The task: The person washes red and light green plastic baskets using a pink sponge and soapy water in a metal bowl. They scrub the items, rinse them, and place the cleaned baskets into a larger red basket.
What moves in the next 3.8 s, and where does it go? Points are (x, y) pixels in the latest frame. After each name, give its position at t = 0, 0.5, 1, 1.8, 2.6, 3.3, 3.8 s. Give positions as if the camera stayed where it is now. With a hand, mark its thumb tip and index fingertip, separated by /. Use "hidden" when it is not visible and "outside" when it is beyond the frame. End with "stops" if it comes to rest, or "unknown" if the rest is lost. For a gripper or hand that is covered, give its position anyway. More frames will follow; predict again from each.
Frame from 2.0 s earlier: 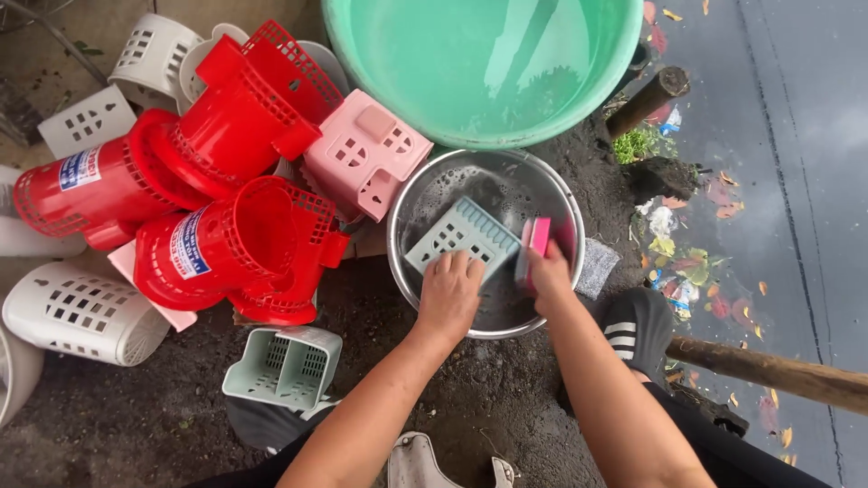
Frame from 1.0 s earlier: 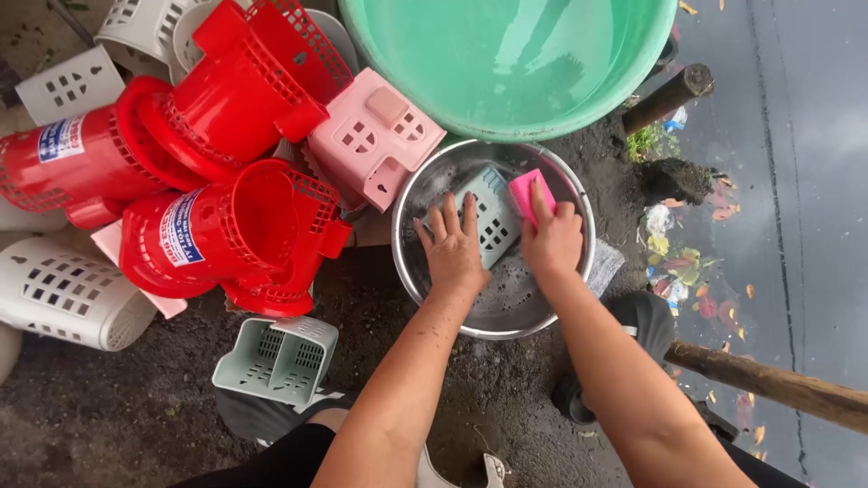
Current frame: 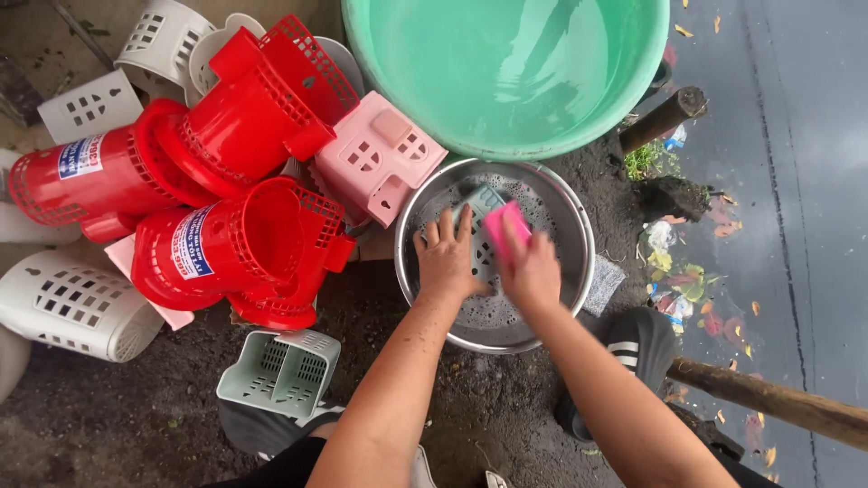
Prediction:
light green house-shaped basket: (480, 237) (483, 236) (484, 234) (494, 224) (473, 226) (477, 234) (480, 239)
pink scrub brush: (506, 229) (499, 265) (518, 241) (488, 212) (564, 289) (627, 246) (608, 213)
blue-green scalloped basket tray: (486, 198) (509, 213) (507, 206) (518, 203) hidden hidden hidden
left hand: (486, 291)/(465, 204) (445, 245)/(452, 205) (445, 252)/(452, 203) (447, 243)/(448, 230) (464, 253)/(419, 219) (480, 258)/(468, 275) (480, 260)/(466, 256)
right hand: (502, 255)/(508, 214) (498, 290)/(491, 252) (505, 272)/(512, 238) (494, 261)/(491, 222) (514, 264)/(535, 249) (529, 250)/(552, 222) (514, 236)/(525, 201)

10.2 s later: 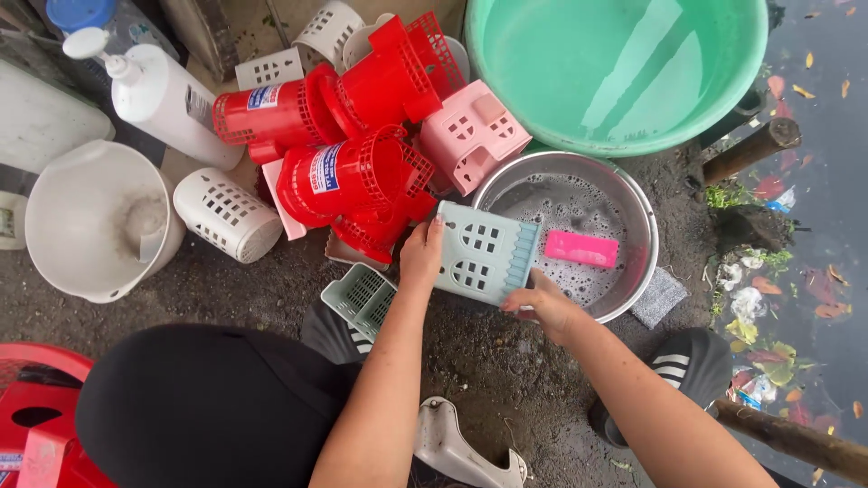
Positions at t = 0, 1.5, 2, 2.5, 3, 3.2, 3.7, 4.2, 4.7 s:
light green house-shaped basket: (479, 253) hidden (570, 240) (562, 234) (551, 237) (554, 250) (564, 228) (556, 237) (571, 238)
blue-green scalloped basket tray: (522, 263) hidden (632, 243) (607, 253) (585, 260) (602, 262) (615, 227) (598, 221) (611, 232)

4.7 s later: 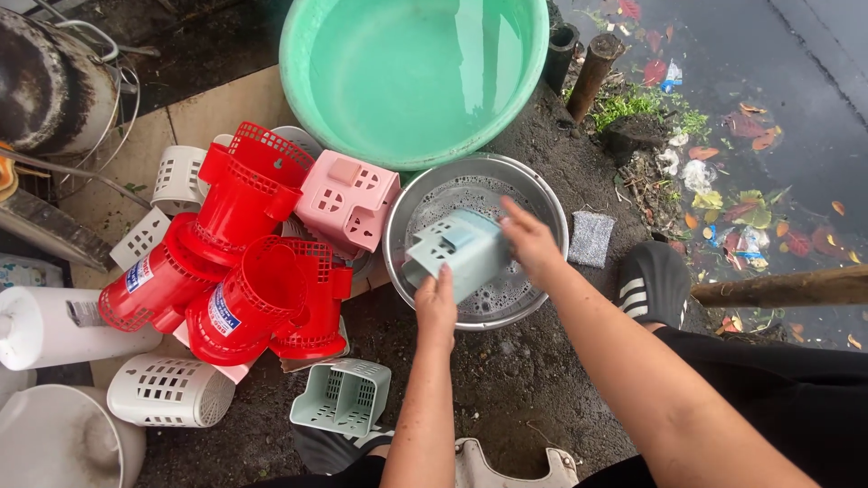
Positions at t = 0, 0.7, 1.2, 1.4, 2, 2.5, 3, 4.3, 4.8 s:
light green house-shaped basket: (458, 253) (437, 236) (438, 227) (452, 229) (449, 230) (450, 239) (463, 244) (465, 256) (469, 254)
pink scrub brush: hidden hidden (458, 229) (475, 204) (488, 222) (441, 234) (470, 195) (490, 207) (490, 207)
blue-green scalloped basket tray: (487, 229) (465, 203) (462, 194) (462, 195) (463, 199) (466, 206) hidden (497, 248) hidden
left hand: (444, 260)/(458, 271) (405, 248)/(408, 240) (449, 247)/(448, 246) (459, 254)/(460, 261) (451, 243)/(456, 259) (453, 250)/(447, 256) (456, 255)/(444, 268) (441, 223)/(439, 245) (391, 218)/(398, 233)
right hand: (498, 224)/(501, 194) (432, 277)/(454, 247) (472, 254)/(456, 230) (488, 231)/(469, 204) (497, 250)/(489, 222) (457, 252)/(439, 238) (483, 219)/(470, 195) (479, 271)/(495, 205) unknown

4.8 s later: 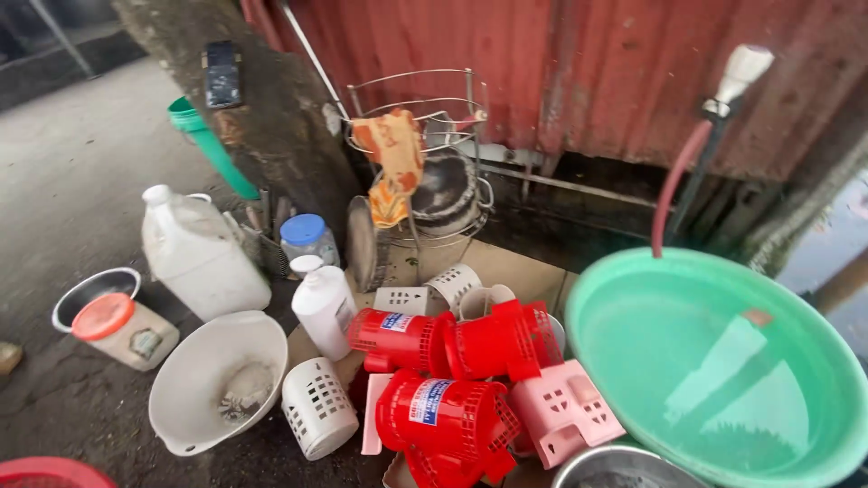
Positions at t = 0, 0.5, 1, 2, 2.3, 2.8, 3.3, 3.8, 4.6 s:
left hand: (607, 467)/(594, 482) outside outside outside outside/(631, 484) outside outside outside outside

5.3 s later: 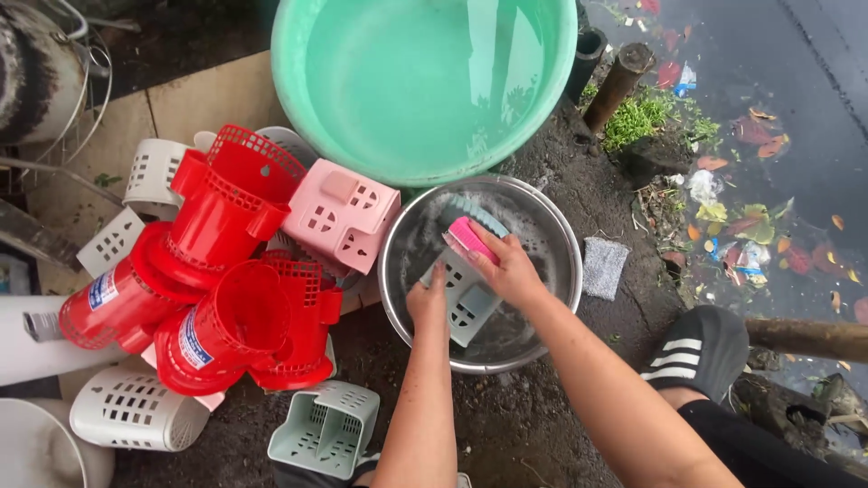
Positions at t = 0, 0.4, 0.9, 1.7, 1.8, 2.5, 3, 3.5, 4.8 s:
light green house-shaped basket: (464, 291) (465, 291) (470, 293) (475, 275) (464, 281) (467, 273) (462, 266) (451, 273) (437, 269)
pink scrub brush: (469, 240) (508, 257) (500, 248) (465, 272) (467, 268) (463, 287) (517, 240) (458, 240) (556, 330)
left hand: (443, 263)/(440, 280) (445, 275)/(448, 294) (481, 276)/(429, 251) (461, 313)/(441, 264) (469, 322)/(440, 268) (461, 321)/(435, 268) (458, 307)/(425, 257) (457, 296)/(429, 252) (387, 281)/(427, 279)
right hand: (472, 256)/(473, 224) (506, 252)/(507, 241) (495, 255)/(506, 241) (466, 308)/(460, 265) (467, 298)/(461, 256) (462, 322)/(452, 291) (514, 253)/(528, 220) (464, 272)/(451, 233) (590, 283)/(594, 265)

